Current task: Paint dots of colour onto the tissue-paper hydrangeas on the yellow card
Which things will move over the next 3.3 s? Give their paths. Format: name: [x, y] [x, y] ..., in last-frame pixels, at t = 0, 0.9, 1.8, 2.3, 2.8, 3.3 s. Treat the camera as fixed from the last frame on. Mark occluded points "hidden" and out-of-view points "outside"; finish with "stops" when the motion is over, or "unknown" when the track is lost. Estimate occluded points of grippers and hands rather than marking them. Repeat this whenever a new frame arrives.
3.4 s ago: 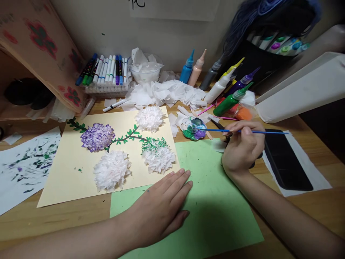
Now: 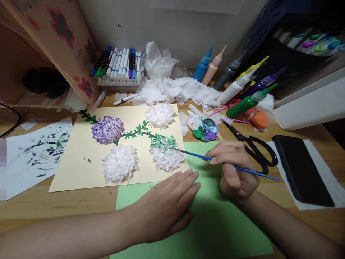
thin blue paintbrush: hidden [264, 139] [226, 153] [226, 152] [260, 136] [258, 137]

